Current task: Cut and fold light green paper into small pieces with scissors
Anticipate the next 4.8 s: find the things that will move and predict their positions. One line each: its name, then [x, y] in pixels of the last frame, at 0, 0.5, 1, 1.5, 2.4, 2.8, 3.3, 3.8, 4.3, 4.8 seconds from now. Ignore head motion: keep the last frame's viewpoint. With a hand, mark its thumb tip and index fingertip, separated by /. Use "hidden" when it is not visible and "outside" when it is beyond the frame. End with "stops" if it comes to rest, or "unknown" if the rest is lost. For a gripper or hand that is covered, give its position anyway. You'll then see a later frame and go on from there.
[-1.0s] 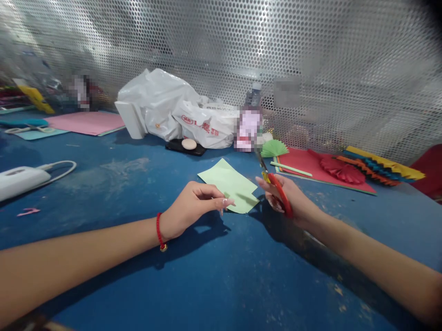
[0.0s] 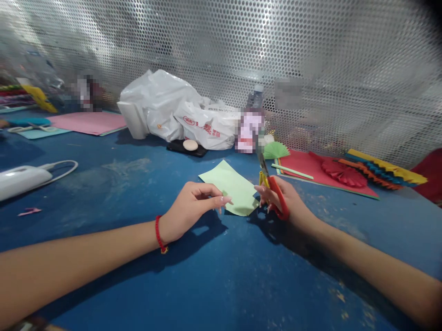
red and yellow scissors: [269, 184] [269, 197] [261, 212] [261, 214] [260, 216] [261, 218] [262, 217] [263, 212] stops
small folded light green paper: [224, 194] [218, 186] [220, 190] [220, 193] [221, 192] [220, 192] [220, 192] [221, 190] [221, 193] [222, 195]
left hand: [232, 199]/[223, 210] [226, 190]/[222, 198] [226, 196]/[224, 204] [225, 199]/[223, 208] [223, 201]/[223, 209] [223, 203]/[224, 207] [226, 202]/[224, 208] [225, 200]/[225, 202] [226, 201]/[224, 202] [228, 203]/[222, 201]
right hand: [253, 187]/[261, 191] [255, 201]/[258, 206] [255, 232]/[253, 224] [252, 233]/[257, 230] [251, 227]/[272, 234] [253, 228]/[274, 237] [253, 227]/[268, 239] [254, 231]/[283, 237] [255, 228]/[290, 246] [258, 233]/[294, 253]

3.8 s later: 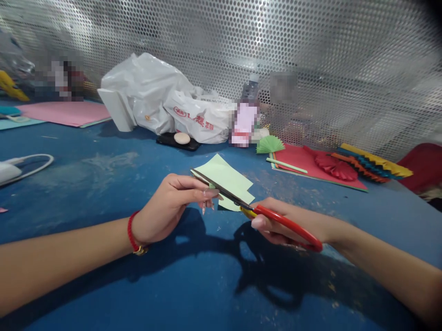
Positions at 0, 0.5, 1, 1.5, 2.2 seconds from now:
red and yellow scissors: [257, 209] [257, 210] [260, 211] [260, 194] [273, 177]
small folded light green paper: [212, 186] [213, 189] [213, 191] [217, 194] [229, 204]
left hand: [217, 196]/[217, 198] [217, 197]/[216, 198] [219, 199]/[213, 197] [222, 200]/[216, 203] [235, 211]/[228, 215]
right hand: [247, 229]/[277, 233] [248, 225]/[284, 242] [251, 231]/[288, 250] [248, 210]/[275, 223] [241, 208]/[245, 212]

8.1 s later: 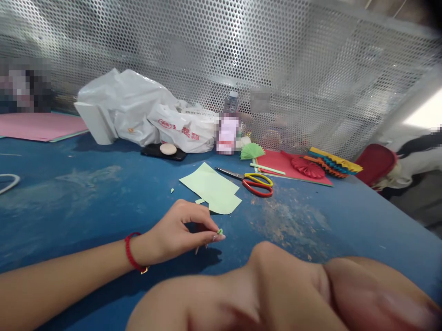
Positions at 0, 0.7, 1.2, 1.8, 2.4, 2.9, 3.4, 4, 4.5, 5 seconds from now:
small folded light green paper: [220, 232] [220, 236] [222, 236] [215, 212] [211, 202] [213, 211] [214, 214] [212, 215] [211, 215] [209, 217]
left hand: [222, 235]/[220, 238] [223, 241]/[220, 243] [222, 241]/[220, 243] [219, 217]/[212, 222] [217, 209]/[210, 211] [215, 217]/[210, 221] [211, 217]/[209, 225] [209, 218]/[209, 226] [206, 217]/[208, 226] [204, 222]/[206, 228]

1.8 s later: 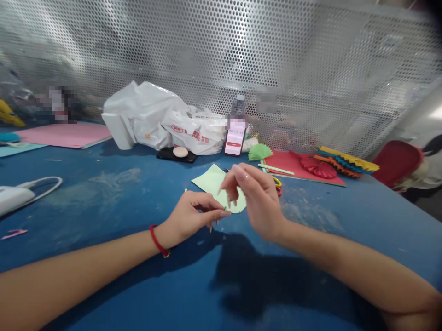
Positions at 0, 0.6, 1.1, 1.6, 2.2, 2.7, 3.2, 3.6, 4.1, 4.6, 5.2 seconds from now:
small folded light green paper: [226, 209] [222, 200] [224, 209] [224, 211] [223, 212] [222, 212] [220, 214] [220, 216] [219, 212] [219, 208] [217, 219]
left hand: [230, 214]/[224, 218] [227, 207]/[221, 208] [226, 214]/[221, 218] [222, 214]/[221, 221] [221, 215]/[220, 222] [218, 214]/[219, 222] [216, 219]/[218, 224] [215, 219]/[215, 225] [216, 212]/[217, 219] [226, 217]/[215, 215] [223, 230]/[213, 226]
right hand: [242, 170]/[232, 195] [223, 203]/[228, 208] [225, 211]/[231, 215] [226, 214]/[231, 217] [224, 215]/[230, 218] [222, 212]/[228, 215] [223, 220]/[229, 226] [222, 221]/[227, 223] [223, 214]/[227, 219] [219, 209]/[226, 219] [220, 216]/[224, 228]

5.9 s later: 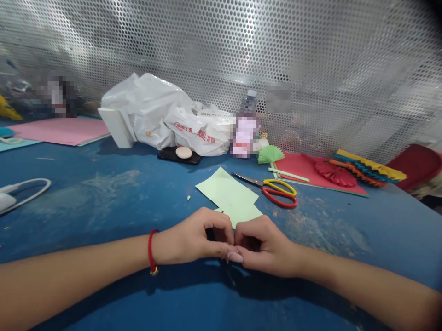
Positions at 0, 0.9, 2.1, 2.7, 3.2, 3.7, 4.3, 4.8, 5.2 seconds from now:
small folded light green paper: [232, 248] [233, 217] [226, 211] [230, 215] [232, 212] stops
left hand: [240, 257]/[229, 254] [234, 221]/[233, 208] [225, 205]/[220, 201] [231, 211]/[224, 204] [231, 211]/[223, 194] [231, 211]/[224, 196] [235, 218]/[226, 221] [234, 216]/[227, 221] [232, 215]/[228, 219]
right hand: [231, 253]/[245, 257] [236, 210]/[239, 206] [237, 216]/[232, 208] [235, 219]/[233, 215] [235, 214]/[240, 213] [238, 211]/[244, 211] [240, 210]/[242, 209] [240, 211]/[235, 209] [241, 211]/[236, 213]

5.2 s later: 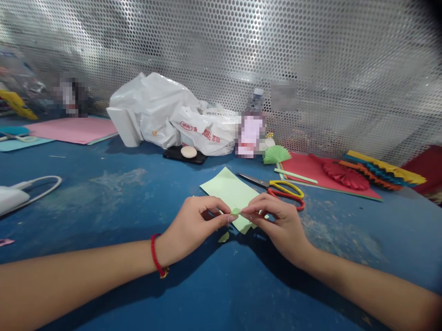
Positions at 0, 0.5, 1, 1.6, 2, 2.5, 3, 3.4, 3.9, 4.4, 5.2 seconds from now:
small folded light green paper: [236, 211] [237, 212] [238, 213] [240, 219] [240, 218] [240, 222] [240, 222] [240, 221] [239, 225] [244, 219] [243, 218]
small light green paper petal: hidden hidden hidden hidden hidden hidden hidden hidden hidden [230, 216] [220, 211]
left hand: [238, 217]/[233, 220] [231, 217]/[234, 221] [231, 219]/[236, 220] [234, 225]/[240, 223] [235, 225]/[240, 223] [234, 228]/[240, 224] [234, 227]/[241, 225] [234, 225]/[241, 225] [235, 230]/[236, 230] [233, 218]/[230, 222] [220, 187]/[221, 198]
right hand: [247, 213]/[241, 215] [247, 213]/[242, 214] [247, 214]/[247, 214] [248, 218]/[248, 218] [246, 217]/[247, 216] [247, 221]/[247, 220] [246, 221]/[247, 217] [246, 218]/[248, 215] [246, 223]/[250, 220] [247, 219]/[255, 205] [248, 218]/[254, 205]

